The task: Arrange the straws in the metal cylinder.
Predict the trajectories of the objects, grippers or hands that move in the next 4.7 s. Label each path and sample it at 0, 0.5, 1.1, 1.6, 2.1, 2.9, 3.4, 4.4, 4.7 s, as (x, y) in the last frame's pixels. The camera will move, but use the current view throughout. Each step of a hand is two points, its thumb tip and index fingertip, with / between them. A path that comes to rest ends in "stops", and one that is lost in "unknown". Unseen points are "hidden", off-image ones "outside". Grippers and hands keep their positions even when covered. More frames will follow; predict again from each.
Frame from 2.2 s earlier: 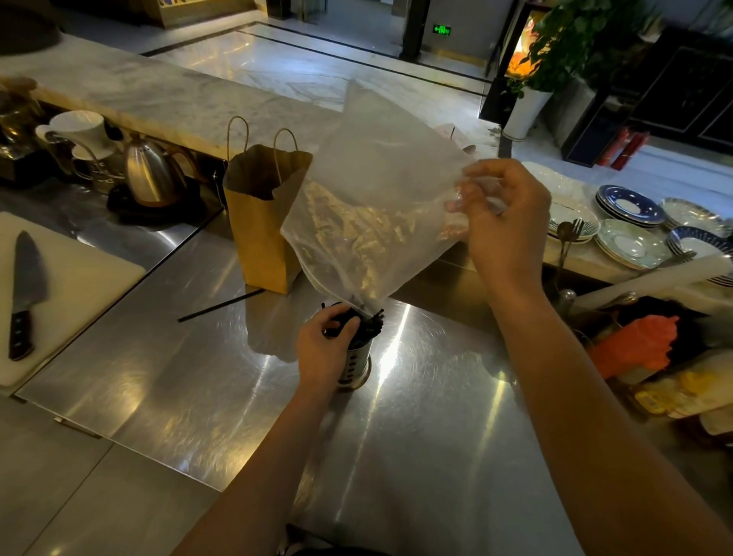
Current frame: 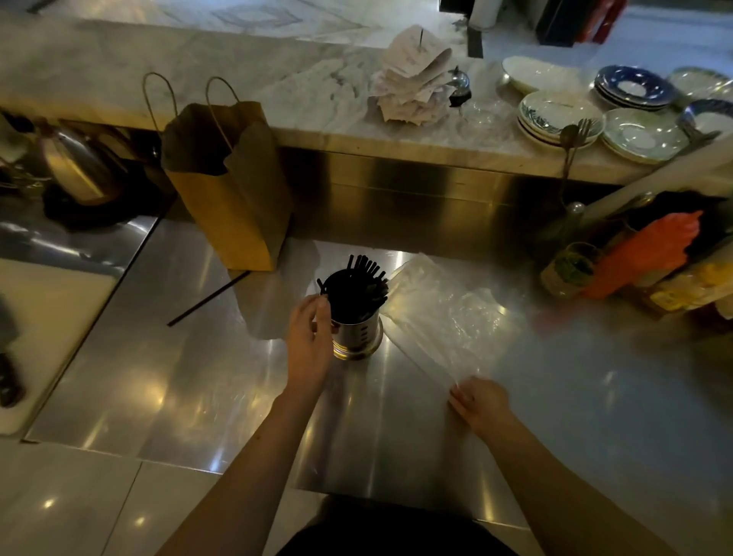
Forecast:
clear plastic bag: (444, 321) (443, 314) (420, 291) stops
single black straw: (208, 298) (208, 298) (208, 298) (214, 304) (246, 326) (337, 264) hidden hidden hidden
left hand: (324, 300)/(328, 296) (330, 306)/(339, 298) (277, 310)/(278, 300) (217, 320)/(210, 307) (235, 339)/(237, 338) (345, 277)/(345, 271) (339, 271)/(332, 252) (359, 313)/(361, 277) (363, 302)/(359, 292)
right hand: (463, 384)/(462, 380) (451, 375)/(453, 396) (421, 372)/(424, 388) (382, 382)/(415, 351) (379, 386)/(412, 352) (381, 380)/(413, 349) (377, 357)/(407, 321) (349, 321)/(364, 263) (359, 302)/(357, 278)

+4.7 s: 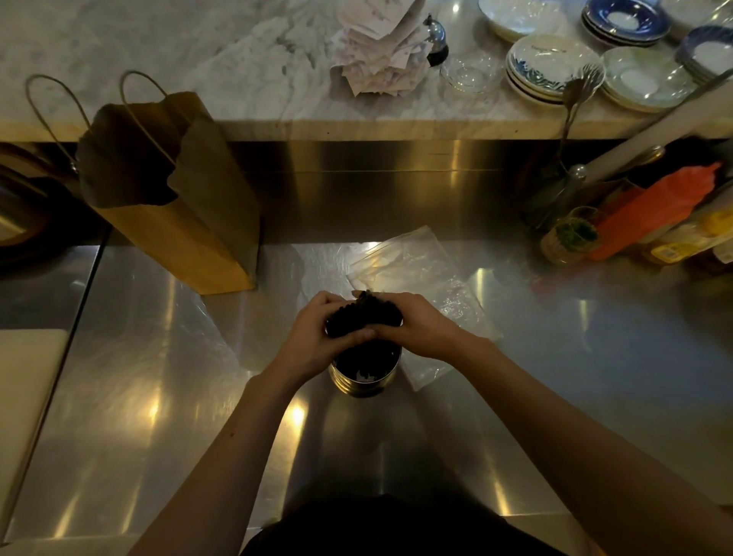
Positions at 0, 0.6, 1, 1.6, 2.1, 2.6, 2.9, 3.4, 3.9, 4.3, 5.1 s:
bunch of black straws: (364, 319) (359, 317) (361, 317) (374, 311) (387, 240) (370, 244) (377, 254) (371, 246) (365, 245) (368, 246) (374, 264)
left hand: (374, 331)/(365, 315) (364, 327)/(350, 296) (356, 319)/(350, 296) (353, 306)/(325, 265) (412, 252)/(413, 238) (385, 241)/(406, 253) (393, 246)/(424, 243) (387, 244)/(417, 233) (380, 236)/(409, 230) (383, 239)/(411, 233) (386, 255)/(413, 250)
right hand: (366, 325)/(357, 296) (379, 314)/(379, 291) (371, 309)/(373, 295) (398, 269)/(400, 267) (389, 186)/(388, 180) (386, 192)/(375, 168) (391, 186)/(379, 173) (386, 180)/(383, 152) (377, 157)/(377, 147) (384, 152)/(387, 142) (455, 74)/(447, 73)

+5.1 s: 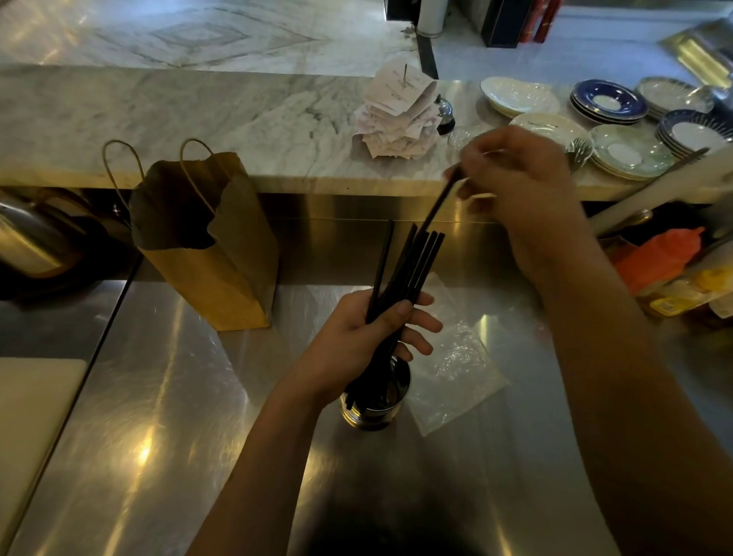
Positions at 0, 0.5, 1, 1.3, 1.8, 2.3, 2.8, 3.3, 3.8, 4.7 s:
bunch of black straws: (392, 310) (356, 285) (358, 280) (382, 286) (385, 286) (389, 287) (390, 297) (355, 301) (349, 281) (388, 302)
single black straw: (433, 213) (398, 249) (370, 234) hidden hidden hidden hidden hidden hidden hidden
single black straw: hidden hidden hidden hidden hidden hidden (414, 247) (435, 202) (375, 244) hidden
left hand: (404, 302)/(427, 299) (356, 257)/(374, 243) (364, 262)/(384, 254) (393, 277)/(414, 273) (395, 280)/(415, 273) (397, 283)/(416, 276) (398, 291)/(418, 293) (362, 284)/(381, 279) (347, 256)/(364, 248) (396, 301)/(412, 305)
right hand: (466, 157)/(459, 156) (437, 283)/(443, 273) (406, 300)/(401, 286) (407, 202)/(401, 179) (407, 213)/(410, 201) (413, 220)/(407, 199) (428, 211)/(423, 202) (509, 218)/(512, 203) (414, 318)/(415, 317) (400, 292)/(397, 256)

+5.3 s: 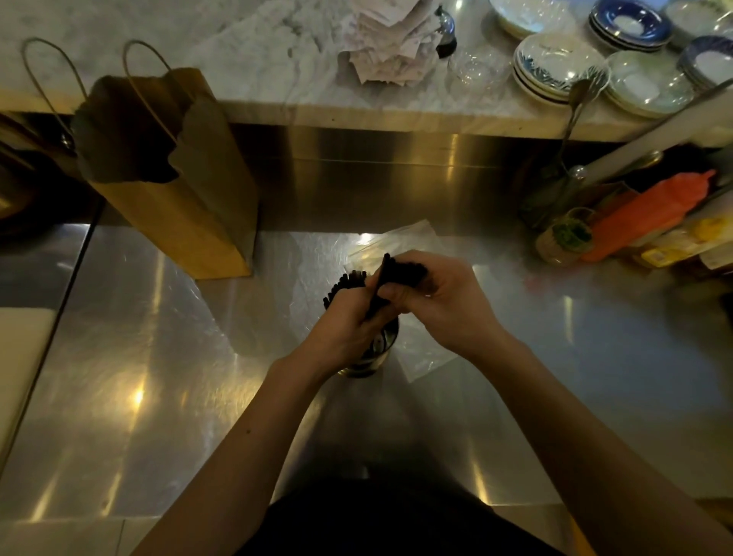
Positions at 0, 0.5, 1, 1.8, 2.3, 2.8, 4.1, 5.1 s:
bunch of black straws: (384, 287) (379, 305) (358, 313) (361, 312) (364, 310) (344, 300) (375, 239) (369, 258)
left hand: (396, 301)/(398, 292) (387, 326)/(391, 292) (349, 329)/(326, 289) (351, 300)/(356, 287) (348, 292)/(354, 270) (333, 243)/(352, 227) (377, 148)/(371, 106) (386, 221)/(411, 233)
right hand: (383, 287)/(375, 274) (392, 297)/(385, 285) (377, 323)/(371, 297) (385, 308)/(377, 294) (395, 296)/(386, 287) (391, 276)/(389, 256) (365, 232)/(345, 255) (405, 152)/(390, 124)

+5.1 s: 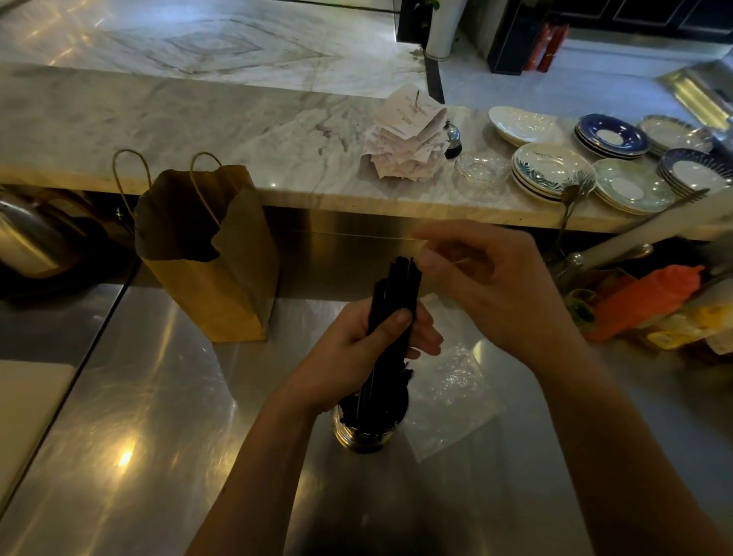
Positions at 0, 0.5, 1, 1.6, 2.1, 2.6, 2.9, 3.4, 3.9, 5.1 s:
bunch of black straws: (386, 342) (389, 344) (375, 354) (358, 334) (360, 328) (374, 331) (400, 364) (394, 365) (393, 364) (387, 367)
single black straw: hidden hidden (478, 277) (412, 262) (383, 295) hidden hidden hidden hidden hidden
left hand: (403, 309)/(425, 320) (409, 320)/(431, 327) (402, 328)/(423, 330) (365, 290)/(385, 289) (362, 282)/(377, 276) (385, 295)/(403, 299) (414, 328)/(435, 337) (416, 330)/(440, 331) (415, 328)/(439, 328) (415, 337)/(437, 350)
right hand: (422, 258)/(410, 236) (425, 264)/(417, 261) (552, 225)/(553, 219) (476, 310)/(481, 305) (405, 373)/(404, 364) (418, 365)/(416, 358) (426, 288)/(425, 260) (422, 296)/(426, 259) (422, 293)/(423, 251) (399, 287)/(386, 276)

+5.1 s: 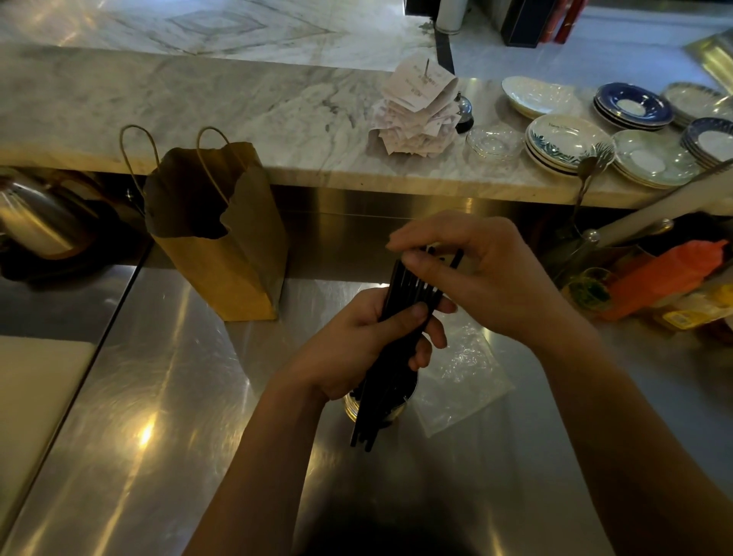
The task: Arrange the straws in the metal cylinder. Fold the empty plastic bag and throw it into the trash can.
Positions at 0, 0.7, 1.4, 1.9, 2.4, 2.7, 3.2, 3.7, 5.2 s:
clear plastic bag: (460, 367) (460, 367) (460, 367) (460, 367) (460, 367) (460, 367) (460, 367) (460, 367) (530, 401)
bunch of black straws: (395, 338) (384, 337) (370, 329) (380, 339) (393, 353) (393, 360) (379, 369) (387, 370) (387, 370)
left hand: (424, 309)/(445, 321) (407, 302)/(427, 311) (375, 289)/(389, 287) (372, 299)/(384, 293) (389, 328)/(392, 317) (389, 336)/(387, 323) (381, 355)/(373, 327) (367, 355)/(365, 322) (399, 419)/(406, 403)
right hand: (407, 258)/(394, 247) (412, 257)/(413, 218) (413, 337)/(410, 310) (396, 312)/(407, 260) (386, 319)/(386, 277) (384, 334)/(377, 307) (381, 350)/(372, 327) (456, 346)/(448, 324) (543, 375)/(537, 371)

